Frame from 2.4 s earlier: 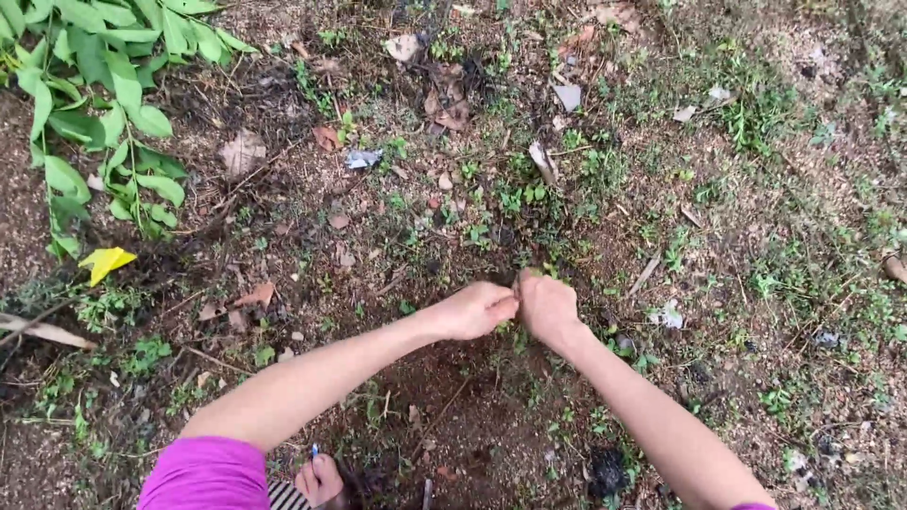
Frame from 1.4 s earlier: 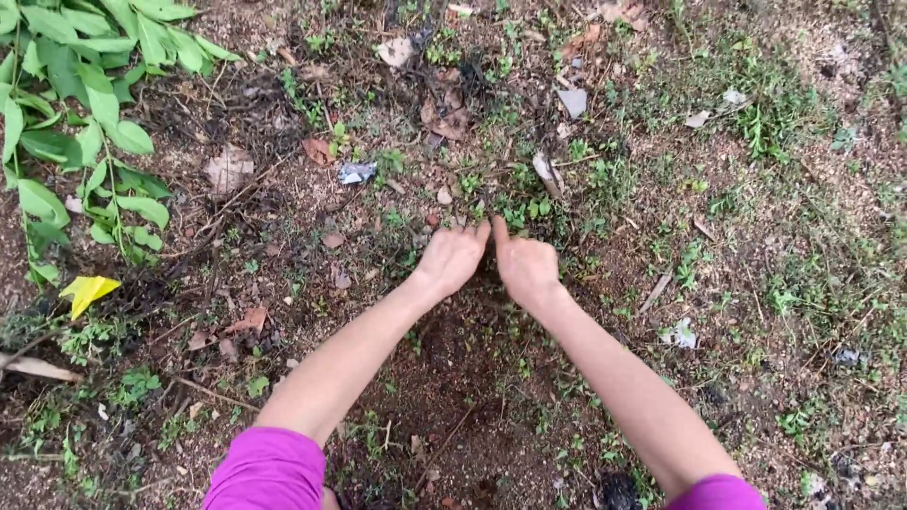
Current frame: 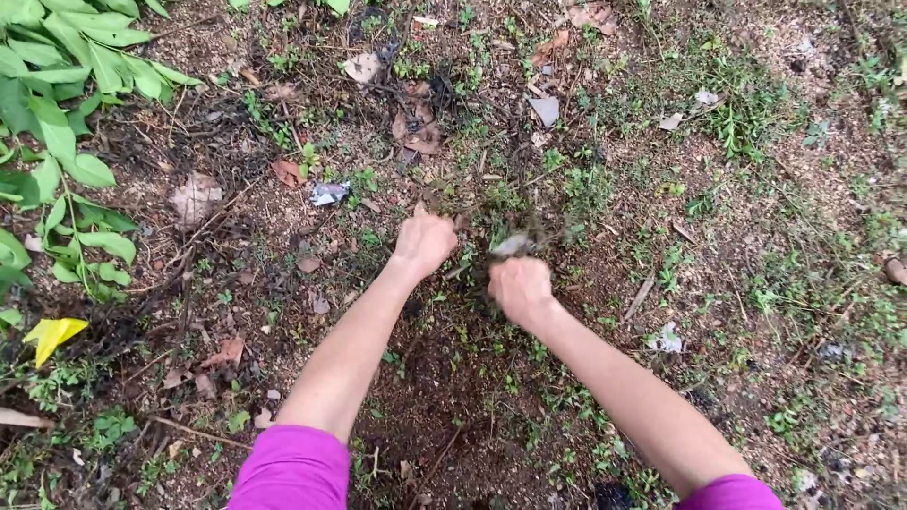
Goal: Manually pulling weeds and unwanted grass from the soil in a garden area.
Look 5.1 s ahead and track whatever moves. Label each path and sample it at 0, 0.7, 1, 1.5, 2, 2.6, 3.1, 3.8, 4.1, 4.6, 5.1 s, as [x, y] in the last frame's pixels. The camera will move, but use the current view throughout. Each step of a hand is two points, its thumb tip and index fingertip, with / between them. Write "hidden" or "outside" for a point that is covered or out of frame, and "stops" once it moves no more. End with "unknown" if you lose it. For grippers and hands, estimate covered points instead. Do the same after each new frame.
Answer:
bunch of green weeds with soil: [502, 269] [514, 287] [504, 266] [509, 335] [488, 275] [480, 313] [498, 363] [520, 335] [511, 401] [509, 333] [451, 349]
pale dry leaf: [510, 245] hidden hidden hidden [512, 317] [546, 372] [576, 422] [567, 382] hidden hidden hidden
thin twig: hidden [559, 203] [559, 203] [553, 215] [551, 235] [549, 256] [558, 287] [570, 330] [575, 348] hidden hidden
left hand: [447, 233]/[446, 238] [492, 276]/[495, 261] [508, 291]/[508, 263] [512, 294]/[508, 294] [440, 261]/[437, 252] [465, 289]/[456, 268] [481, 362]/[472, 366] [517, 302]/[510, 306] [495, 385]/[494, 384] [491, 338]/[481, 314] [412, 314]/[423, 294]
right hand: [500, 281]/[515, 288] [585, 277]/[591, 254] [539, 282]/[540, 263] [503, 398]/[522, 399] [497, 302]/[539, 276] [503, 304]/[499, 265] [514, 359]/[531, 366] [525, 322]/[543, 263] [525, 382]/[523, 363] [520, 329]/[527, 314] [463, 360]/[473, 347]

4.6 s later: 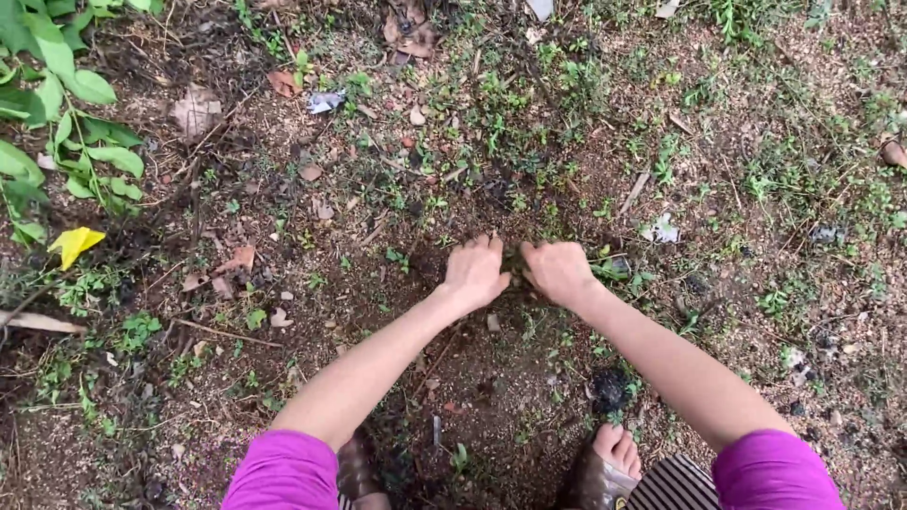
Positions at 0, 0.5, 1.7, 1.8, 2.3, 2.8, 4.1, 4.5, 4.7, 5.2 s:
bunch of green weeds with soil: [516, 272] [458, 285] [422, 261] [424, 246] [417, 228] [394, 276] [407, 239] [423, 230] stops
left hand: [497, 277]/[489, 253] [420, 250]/[431, 232] [399, 225]/[409, 185] [396, 212]/[398, 172] [400, 212]/[395, 222] [396, 237]/[386, 246] [417, 194]/[379, 203] [401, 207]/[373, 201] [387, 194]/[385, 210] [382, 204]/[378, 215]
right hand: [527, 269]/[535, 254] [470, 295]/[480, 284] [428, 263]/[435, 232] [437, 247]/[442, 210] [425, 230]/[439, 221] [405, 285]/[414, 287] [411, 234]/[414, 226] [430, 229]/[429, 211] [429, 230]/[432, 214] [430, 228]/[436, 220]

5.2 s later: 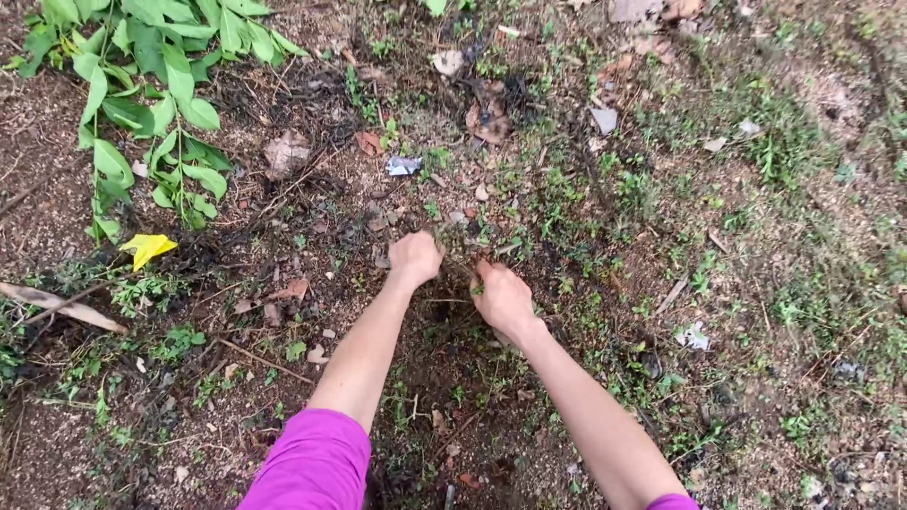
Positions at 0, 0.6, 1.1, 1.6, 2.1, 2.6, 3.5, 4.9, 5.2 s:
bunch of green weeds with soil: [465, 283] [457, 292] [442, 270] [451, 299] [500, 284] [530, 257] [565, 283] [518, 288] [499, 328]
pale dry leaf: hidden hidden hidden hidden hidden hidden hidden [599, 359] [568, 391]
left hand: [431, 250]/[426, 260] [430, 279]/[431, 273] [425, 277]/[420, 261] [439, 292]/[433, 281] [487, 246]/[490, 233] [495, 256]/[516, 224] [546, 280]/[556, 234] [501, 288]/[503, 267] [477, 329]/[478, 322]
right hand: [479, 280]/[484, 273] [490, 280]/[481, 262] [448, 267]/[465, 239] [465, 307]/[462, 307] [514, 270]/[524, 281] [558, 232]/[560, 197] [598, 268]/[602, 236] [546, 307]/[546, 296] [525, 326]/[528, 315]

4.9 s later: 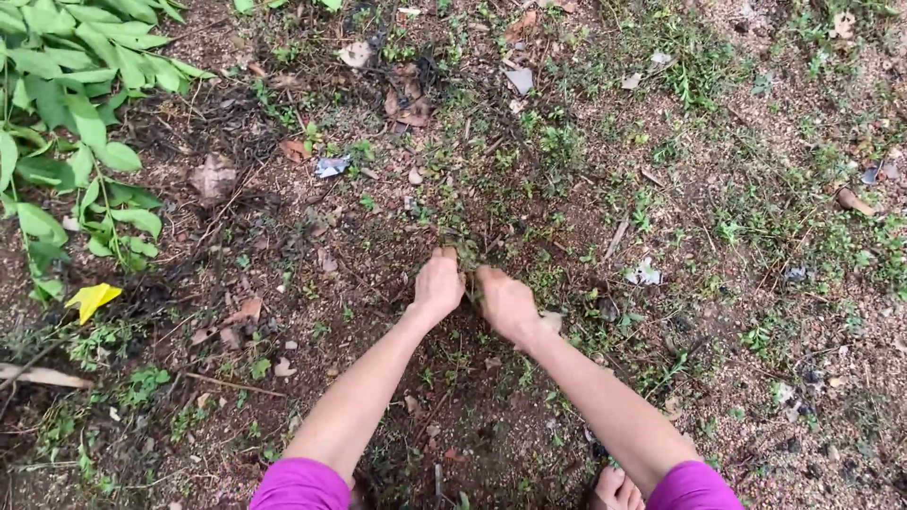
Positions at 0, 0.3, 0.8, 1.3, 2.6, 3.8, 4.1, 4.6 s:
bunch of green weeds with soil: [466, 272] [453, 315] [448, 314] [522, 311] [498, 287] [490, 304] [492, 295] [498, 310]
pale dry leaf: [548, 323] [522, 360] [513, 323] [474, 377] stops
left hand: [450, 275]/[449, 254] [432, 320]/[433, 313] [469, 344]/[425, 272] [525, 328]/[495, 273] [495, 306]/[480, 273] [499, 316]/[475, 286] [492, 300]/[482, 286] [503, 323]/[489, 289]
right hand: [495, 285]/[493, 274] [476, 307]/[477, 296] [452, 305]/[449, 309] [548, 293]/[550, 247] [526, 282]/[546, 293] [527, 311]/[528, 329] [532, 300]/[540, 301] [545, 330]/[551, 338]

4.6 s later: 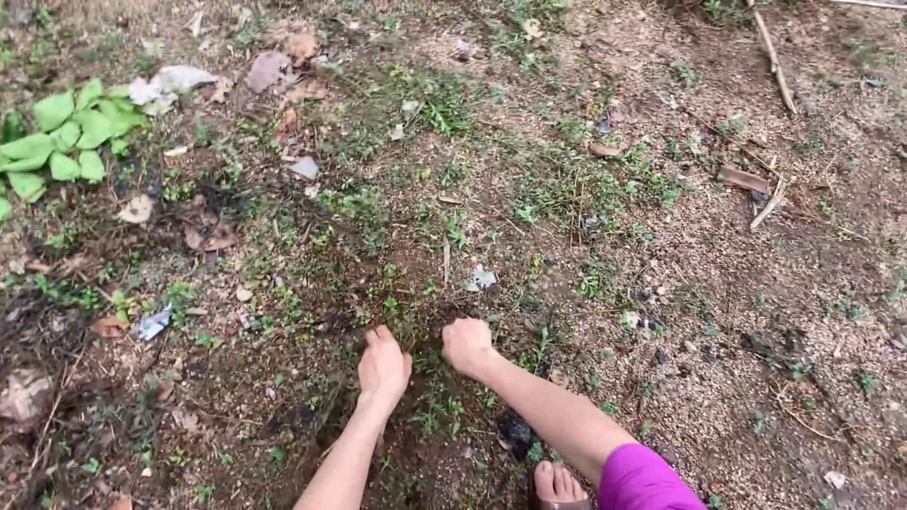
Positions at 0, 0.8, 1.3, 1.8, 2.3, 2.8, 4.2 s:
bunch of green weeds with soil: [400, 347] [422, 363] [424, 351] [422, 372] [332, 394] outside outside
left hand: [409, 356]/[383, 333] [429, 362]/[401, 335] [406, 354]/[397, 342] [425, 363]/[416, 354] [331, 340]/[327, 348] outside [405, 300]/[387, 285]
right hand: [450, 344]/[459, 348] [447, 374]/[452, 371] [450, 348]/[450, 342] [437, 360]/[441, 354] [351, 380]/[342, 363] [377, 329]/[380, 325] [414, 273]/[430, 254]

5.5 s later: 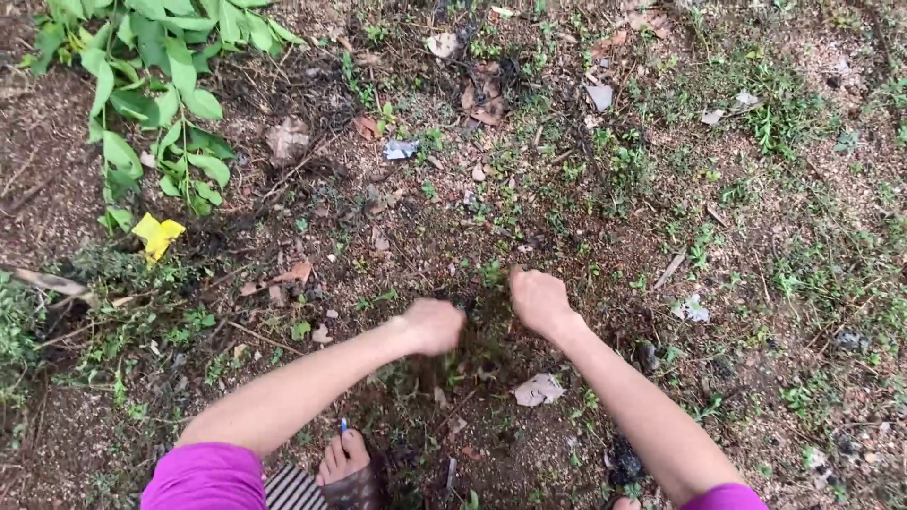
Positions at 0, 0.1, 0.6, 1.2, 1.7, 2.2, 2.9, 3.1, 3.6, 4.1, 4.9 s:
small clump of weeds and grass: [465, 323] [479, 286] [485, 237] [465, 237] [435, 233] [482, 272] [454, 324] [485, 285] [413, 246] hidden hidden
left hand: [441, 338]/[438, 340] [450, 290]/[450, 269] [471, 230]/[465, 224] [438, 215]/[440, 212] [424, 217]/[421, 211] [467, 269]/[462, 268] [440, 320]/[442, 333] [479, 271]/[483, 271] [421, 232]/[428, 239] [278, 269]/[287, 218] [546, 201]/[547, 202]
right hand: [511, 277]/[518, 281] [527, 272]/[528, 255] [497, 241]/[515, 239] [486, 252]/[499, 250] [516, 227]/[527, 234] [490, 260]/[496, 263] [462, 337]/[458, 339] [485, 291]/[481, 281] [439, 306]/[444, 272] [589, 240]/[596, 230] [628, 238]/[637, 240]

